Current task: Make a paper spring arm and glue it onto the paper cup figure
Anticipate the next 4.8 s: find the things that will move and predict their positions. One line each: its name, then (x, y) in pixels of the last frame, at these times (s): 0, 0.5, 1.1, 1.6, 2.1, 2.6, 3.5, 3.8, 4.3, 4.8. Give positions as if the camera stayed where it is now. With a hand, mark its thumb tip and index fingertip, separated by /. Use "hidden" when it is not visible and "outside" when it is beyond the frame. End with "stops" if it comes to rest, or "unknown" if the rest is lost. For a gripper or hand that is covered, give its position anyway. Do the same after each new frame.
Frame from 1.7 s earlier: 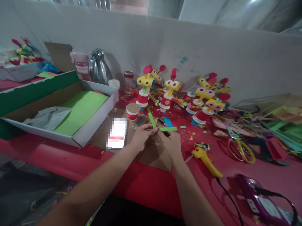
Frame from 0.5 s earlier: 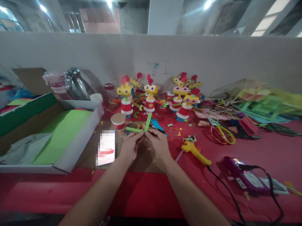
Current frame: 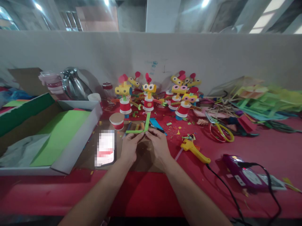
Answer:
right hand: (147, 130)/(146, 128) (147, 130)/(146, 128) (145, 130)/(145, 129) (145, 131)/(146, 133) (144, 130)/(144, 131) (144, 130)/(144, 129) (145, 131)/(144, 130) (144, 131)/(144, 130) (143, 132)/(141, 133) (145, 130)/(146, 128)

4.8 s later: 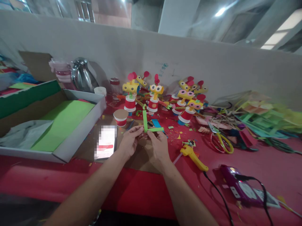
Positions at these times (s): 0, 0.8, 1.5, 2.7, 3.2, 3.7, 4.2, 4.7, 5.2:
right hand: (149, 129)/(149, 127) (147, 131)/(146, 132) (148, 129)/(146, 129) (147, 130)/(145, 129) (146, 131)/(144, 132) (147, 130)/(145, 129) stops

